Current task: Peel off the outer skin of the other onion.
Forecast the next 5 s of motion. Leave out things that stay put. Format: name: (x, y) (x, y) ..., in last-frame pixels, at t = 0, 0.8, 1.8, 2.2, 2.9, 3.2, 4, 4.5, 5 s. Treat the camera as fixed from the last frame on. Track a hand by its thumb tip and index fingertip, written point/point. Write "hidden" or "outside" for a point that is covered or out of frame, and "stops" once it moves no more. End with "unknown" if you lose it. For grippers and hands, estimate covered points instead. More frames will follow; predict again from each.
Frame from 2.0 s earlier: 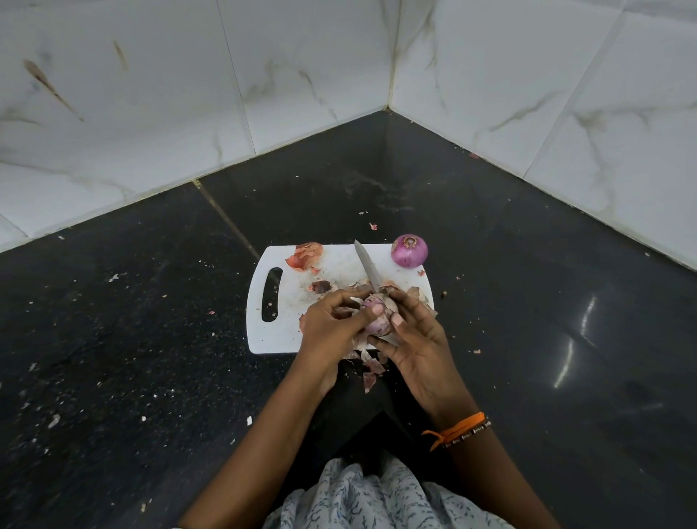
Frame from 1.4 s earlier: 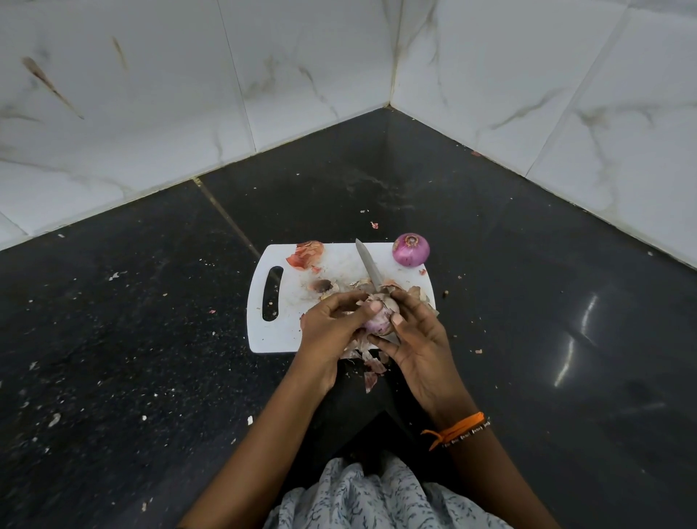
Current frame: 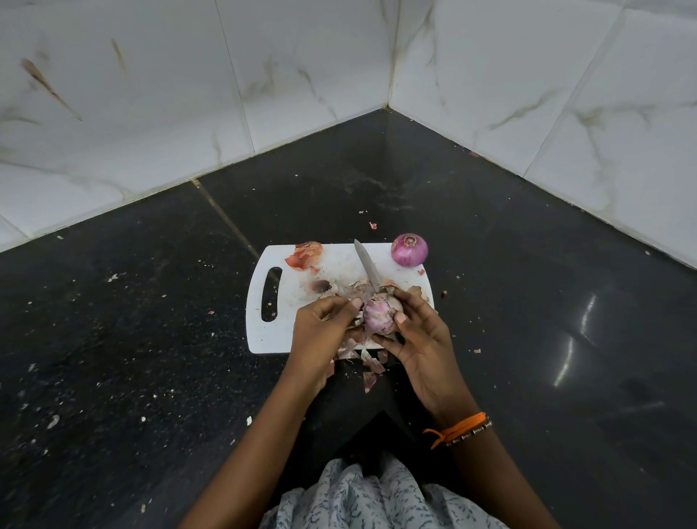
left hand: (358, 301)/(365, 306) (362, 314)/(357, 325) (356, 302)/(362, 297) (346, 301)/(359, 299) (360, 297)/(364, 297) (365, 305)/(364, 306) (365, 309)/(366, 296) (369, 315)/(368, 307) (352, 315)/(363, 311)
right hand: (394, 314)/(390, 291) (383, 316)/(378, 299) (389, 313)/(383, 293) (395, 310)/(389, 290) (392, 312)/(384, 291) (391, 315)/(380, 294) (387, 313)/(385, 292) (380, 321)/(385, 293) (382, 321)/(384, 296)

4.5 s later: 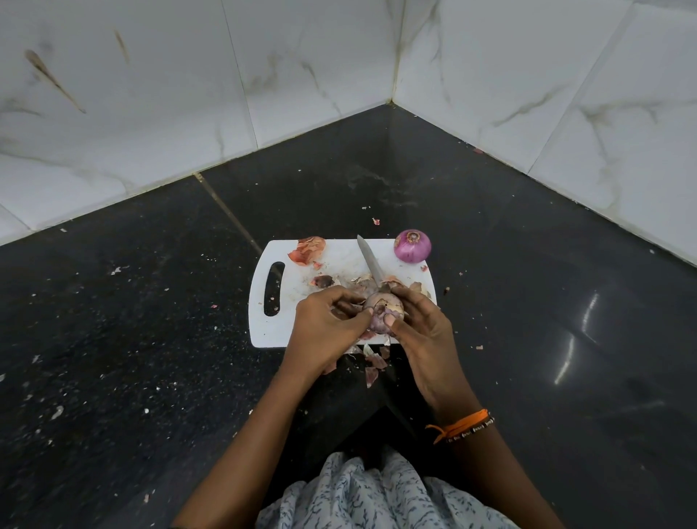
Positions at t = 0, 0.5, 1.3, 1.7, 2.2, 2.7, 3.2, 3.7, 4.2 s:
left hand: (372, 311)/(371, 302) (355, 310)/(366, 306) (350, 306)/(356, 306) (343, 305)/(350, 328) (373, 305)/(373, 294) (374, 320)/(368, 313) (367, 303)/(370, 298) (361, 303)/(364, 302) (347, 303)/(359, 294)
right hand: (383, 316)/(388, 289) (385, 316)/(387, 292) (406, 306)/(403, 284) (406, 308)/(401, 283) (392, 313)/(387, 288) (382, 319)/(383, 294) (390, 315)/(388, 293) (386, 317)/(385, 293) (400, 312)/(393, 283)

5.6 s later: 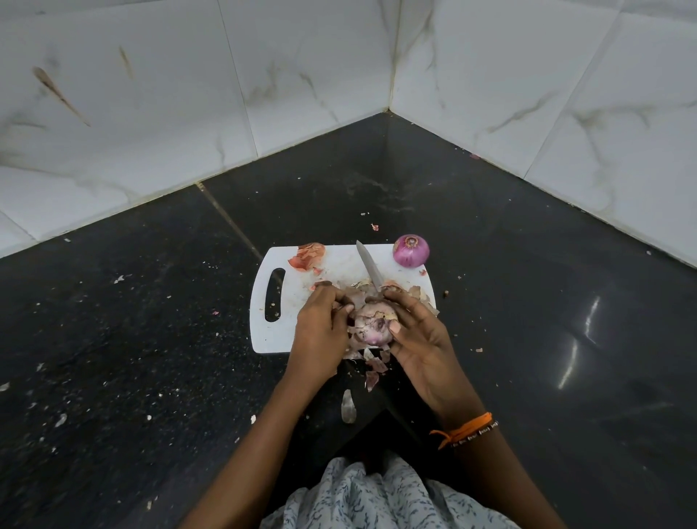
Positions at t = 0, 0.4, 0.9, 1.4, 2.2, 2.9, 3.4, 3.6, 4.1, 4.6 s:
left hand: (344, 305)/(350, 303) (370, 316)/(372, 299) (365, 314)/(365, 305) (359, 306)/(363, 302) (379, 310)/(378, 292) (346, 311)/(355, 288) (368, 318)/(369, 302) (368, 323)/(368, 306) (372, 328)/(361, 321) (367, 316)/(372, 307)
right hand: (389, 320)/(382, 291) (389, 320)/(386, 291) (386, 322)/(386, 298) (378, 323)/(383, 295) (375, 336)/(384, 296) (380, 332)/(384, 300) (381, 330)/(384, 302) (377, 330)/(383, 303) (370, 332)/(383, 304) (378, 330)/(387, 302)

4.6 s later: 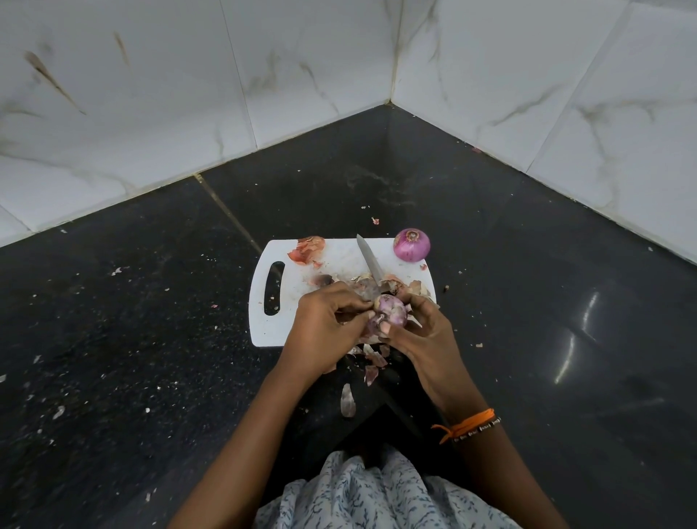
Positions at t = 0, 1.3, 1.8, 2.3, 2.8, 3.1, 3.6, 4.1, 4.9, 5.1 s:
left hand: (368, 311)/(372, 301) (366, 312)/(369, 306) (367, 313)/(364, 311) (364, 308)/(364, 303) (381, 309)/(374, 288) (365, 298)/(373, 298) (346, 302)/(356, 286) (375, 313)/(382, 292) (366, 302)/(374, 285) (365, 313)/(371, 294)
right hand: (378, 325)/(388, 297) (373, 326)/(383, 297) (373, 324)/(386, 297) (382, 326)/(385, 295) (379, 324)/(387, 291) (371, 324)/(379, 297) (382, 321)/(379, 286) (386, 323)/(385, 291) (385, 314)/(383, 282) (385, 312)/(388, 284)

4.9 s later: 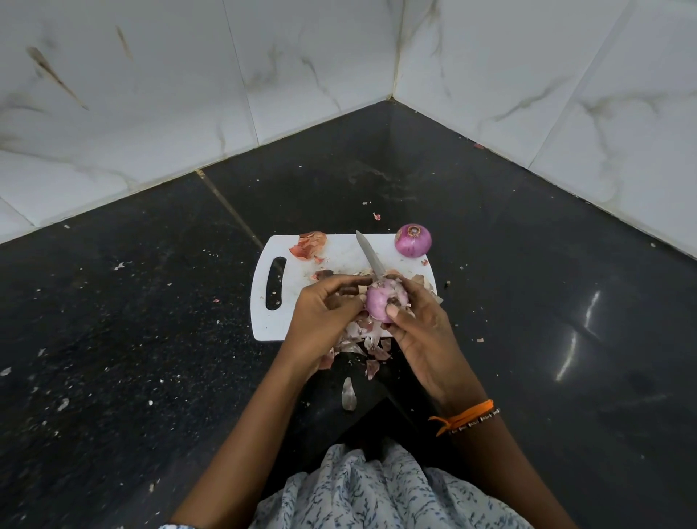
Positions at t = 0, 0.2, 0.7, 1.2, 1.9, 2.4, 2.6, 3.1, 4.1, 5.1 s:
partly peeled red onion: (386, 300) (387, 302) (394, 300) (389, 310) (386, 305) (394, 304) (395, 302) (402, 301) (389, 310) (388, 317)
left hand: (367, 297)/(375, 279) (366, 308)/(373, 288) (351, 292)/(365, 279) (379, 311)/(385, 288) (382, 303)/(375, 289) (355, 294)/(354, 297) (342, 300)/(361, 290) (375, 302)/(381, 295) (377, 322)/(374, 308) (373, 323)/(370, 315)
right hand: (386, 308)/(384, 277) (386, 307)/(389, 279) (402, 297)/(392, 275) (389, 310)/(382, 282) (396, 301)/(382, 279) (409, 300)/(382, 288) (411, 297)/(385, 283) (425, 285)/(387, 280) (398, 297)/(379, 297) (395, 300)/(373, 302)

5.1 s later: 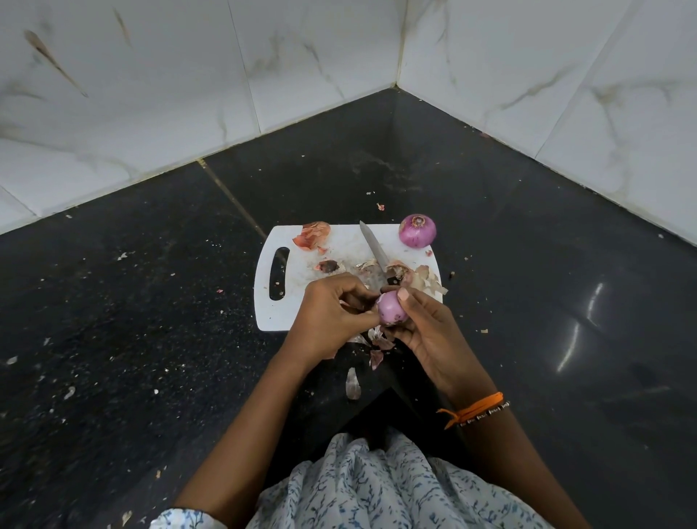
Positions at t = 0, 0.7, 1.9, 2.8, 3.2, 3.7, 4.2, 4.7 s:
partly peeled red onion: (393, 308) (398, 298) (393, 309) (381, 303) (380, 303) (381, 305) (386, 300) (377, 303)
left hand: (378, 313)/(375, 306) (344, 292)/(352, 276) (371, 288)/(381, 282) (389, 298)/(386, 276) (365, 281)/(384, 278) (369, 286)/(383, 285) (368, 285)/(375, 278) (359, 283)/(373, 278)
right hand: (400, 290)/(378, 293) (419, 284)/(394, 278) (410, 281)/(376, 294) (395, 295)/(380, 282) (396, 296)/(381, 284) (395, 297)/(379, 285) (400, 292)/(385, 279) (389, 296)/(380, 283)

